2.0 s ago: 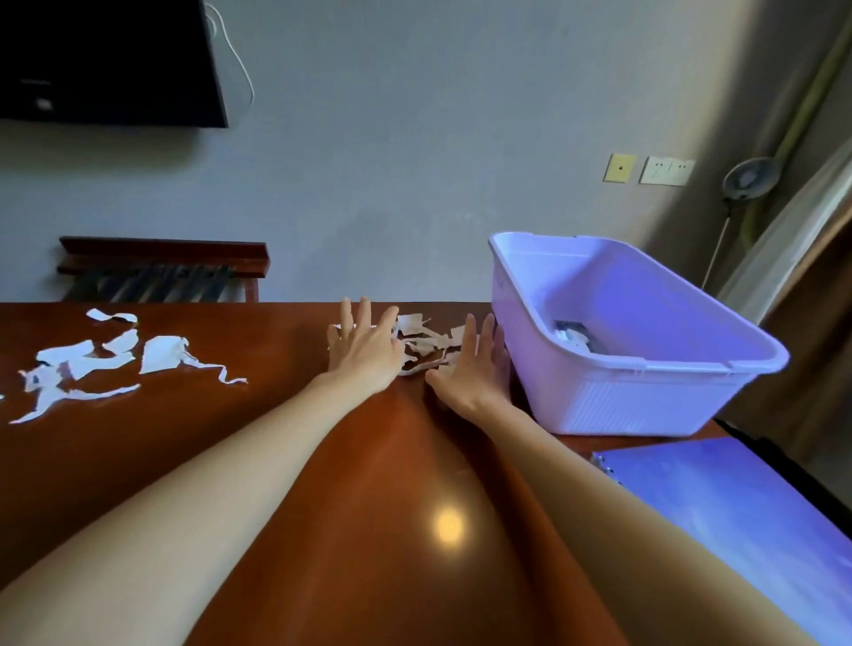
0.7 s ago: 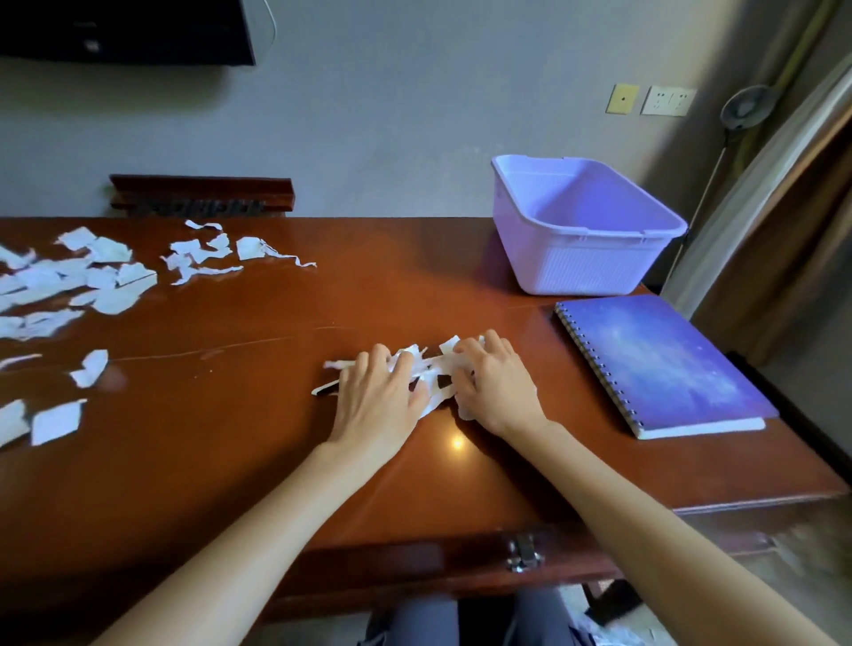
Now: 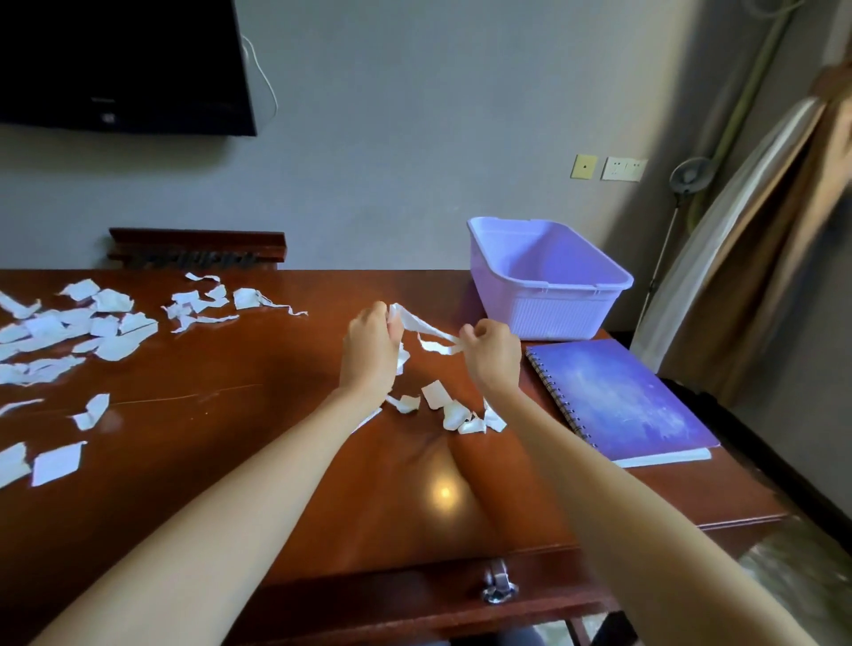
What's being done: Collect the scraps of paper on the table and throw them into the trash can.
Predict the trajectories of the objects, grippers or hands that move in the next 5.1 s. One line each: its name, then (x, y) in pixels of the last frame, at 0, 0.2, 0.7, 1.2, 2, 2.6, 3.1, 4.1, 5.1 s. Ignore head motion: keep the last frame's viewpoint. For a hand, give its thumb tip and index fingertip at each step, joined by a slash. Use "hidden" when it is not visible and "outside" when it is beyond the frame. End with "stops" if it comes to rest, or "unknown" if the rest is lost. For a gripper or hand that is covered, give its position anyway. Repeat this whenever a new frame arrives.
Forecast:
bunch of torn white paper strips: (423, 333) (436, 321) (680, 469) outside outside outside hidden hidden hidden
small handful of white paper scraps: (389, 406) (389, 406) (389, 406) (389, 406) (389, 406) (389, 406) (389, 406) (392, 377) (334, 417)
small handful of white paper scraps: (462, 413) (462, 413) (462, 413) (462, 413) (462, 413) (462, 413) (462, 413) (451, 393) (486, 416)
left hand: (387, 305)/(386, 320) (407, 296)/(407, 317) (678, 430)/(686, 483) outside outside outside (518, 495)/(539, 495) (402, 370)/(393, 349) (342, 385)/(319, 382)
right hand: (474, 328)/(483, 349) (486, 326)/(499, 340) (733, 458)/(770, 506) outside outside outside (594, 502)/(571, 484) (434, 378)/(444, 368) (478, 376)/(507, 373)

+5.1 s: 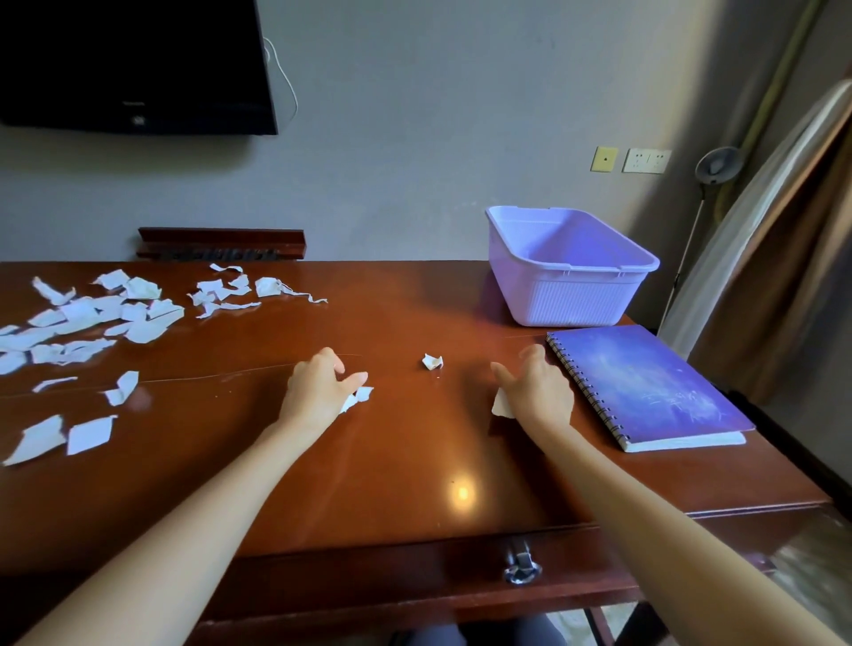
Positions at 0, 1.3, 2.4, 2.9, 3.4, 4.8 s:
small handful of white paper scraps: (354, 397) (439, 379) outside outside outside hidden
small handful of white paper scraps: (506, 401) (500, 394) outside outside outside hidden
left hand: (361, 365)/(339, 363) (445, 346)/(425, 355) outside outside outside (77, 437)/(42, 405)
right hand: (499, 358)/(527, 356) (490, 370)/(506, 371) outside outside outside (165, 451)/(161, 437)

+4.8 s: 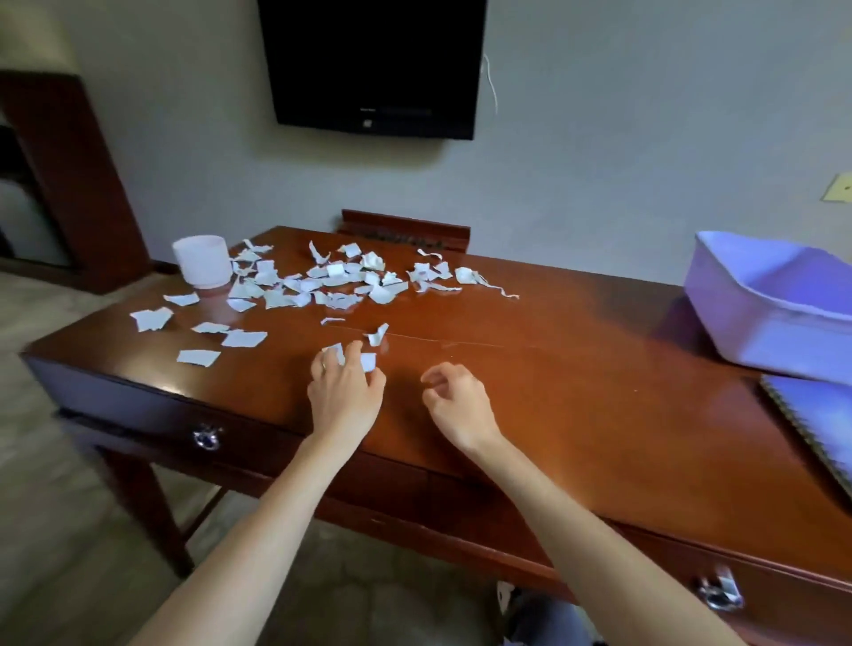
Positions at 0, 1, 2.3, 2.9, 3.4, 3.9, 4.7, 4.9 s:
handful of white paper scraps and strips: (430, 277) (430, 277) (434, 278) (826, 461) outside outside outside outside
white paper scrap with thin tail: (469, 276) (469, 276) (492, 292) outside outside outside outside outside
left hand: (376, 362)/(354, 334) (407, 286)/(401, 298) (428, 252)/(423, 267) (837, 418)/(833, 460) outside outside outside outside
right hand: (429, 388)/(422, 377) (487, 283)/(522, 276) (501, 281)/(499, 295) outside outside outside outside outside

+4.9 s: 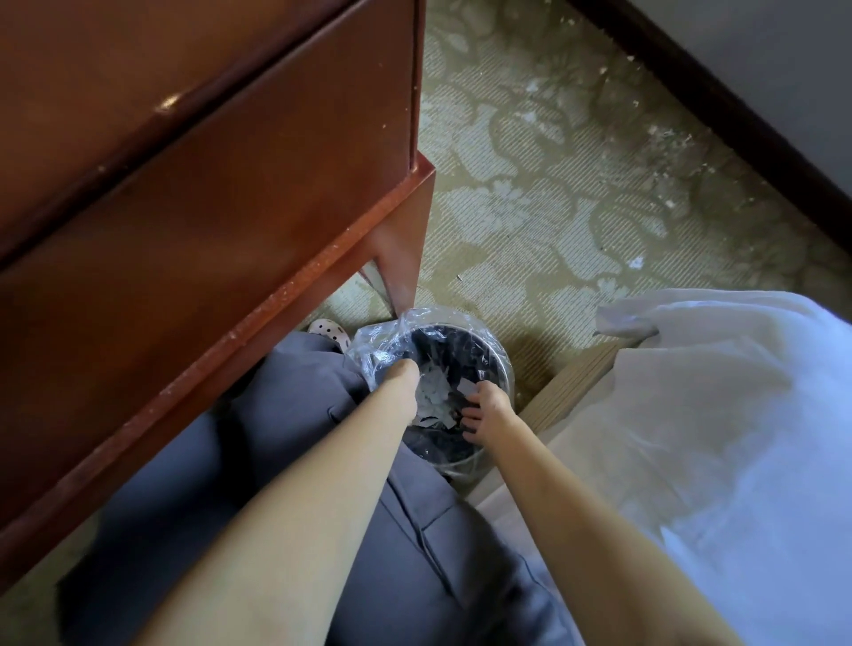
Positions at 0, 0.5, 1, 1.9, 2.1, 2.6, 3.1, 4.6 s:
left hand: (407, 368)/(423, 375) (348, 362)/(376, 371) unknown
right hand: (472, 388)/(464, 396) (413, 359)/(389, 355) unknown

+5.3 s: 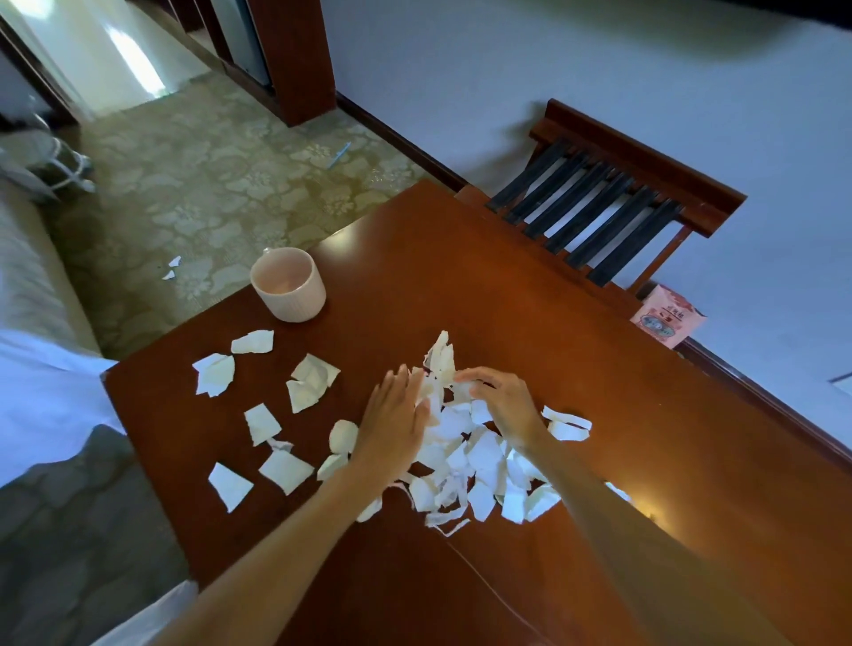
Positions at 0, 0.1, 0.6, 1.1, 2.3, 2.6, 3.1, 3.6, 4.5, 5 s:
large pile of white paper scraps: (459, 446) (455, 448) (431, 446) (433, 451) (464, 443) (474, 454) (541, 554) outside outside outside
left hand: (420, 393)/(418, 360) (406, 390)/(402, 358) (246, 352)/(229, 326) (384, 404)/(383, 402) (427, 390)/(414, 346) (465, 392)/(460, 353) (556, 513)/(547, 467) outside outside outside
right hand: (471, 389)/(448, 380) (473, 385)/(453, 378) (424, 382)/(420, 380) (446, 388)/(434, 381) (589, 406)/(568, 386) (507, 388)/(492, 354) (573, 480)/(546, 453) outside/(714, 642) outside outside

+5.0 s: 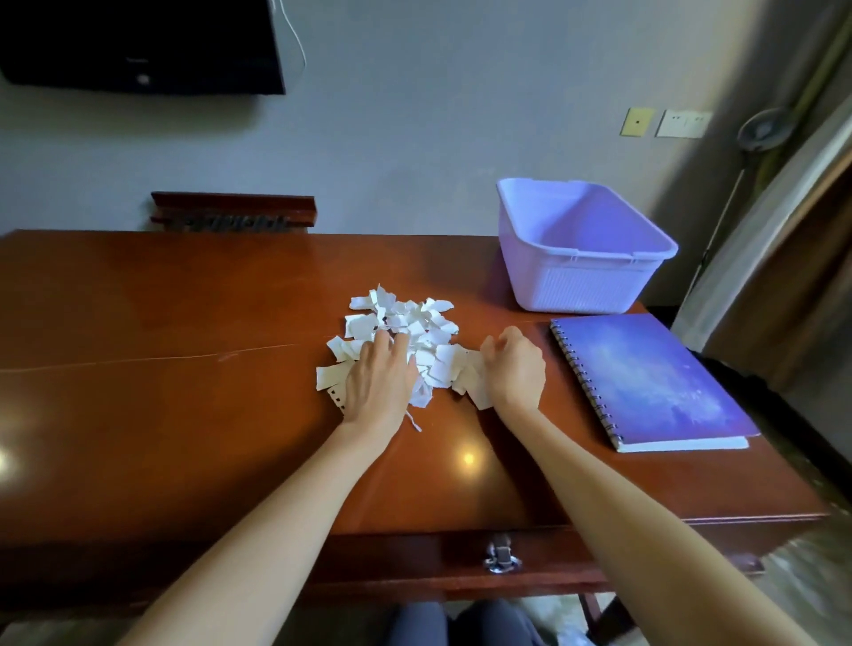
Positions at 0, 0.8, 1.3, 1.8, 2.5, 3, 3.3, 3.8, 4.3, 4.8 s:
large pile of white paper scraps: (403, 346) (395, 329) (395, 329) (395, 329) (395, 329) (395, 329) (395, 329) (401, 327) (412, 346) (412, 346)
small wad of white paper strips: (410, 386) (564, 339) outside outside outside hidden hidden hidden hidden hidden
few white paper scraps: (485, 366) (655, 394) outside outside outside hidden hidden hidden hidden hidden
handful of torn white paper pieces: hidden hidden hidden hidden hidden (347, 370) (347, 370) (355, 345) (373, 316) (523, 302)
handful of torn white paper pieces: hidden (467, 367) (467, 367) (467, 367) (467, 367) (467, 367) (467, 367) (436, 353) (481, 355) (603, 352)
left hand: (405, 395)/(397, 370) (569, 313)/(561, 363) outside outside outside (461, 445)/(449, 412) (427, 406)/(365, 344) (397, 351)/(384, 331) (377, 309)/(364, 303) (505, 301)/(524, 320)
right hand: (497, 334)/(500, 347) (640, 341)/(653, 348) outside outside outside (577, 464)/(572, 419) (455, 396)/(488, 344) (441, 354)/(457, 339) (493, 319)/(501, 329) (617, 334)/(637, 359)

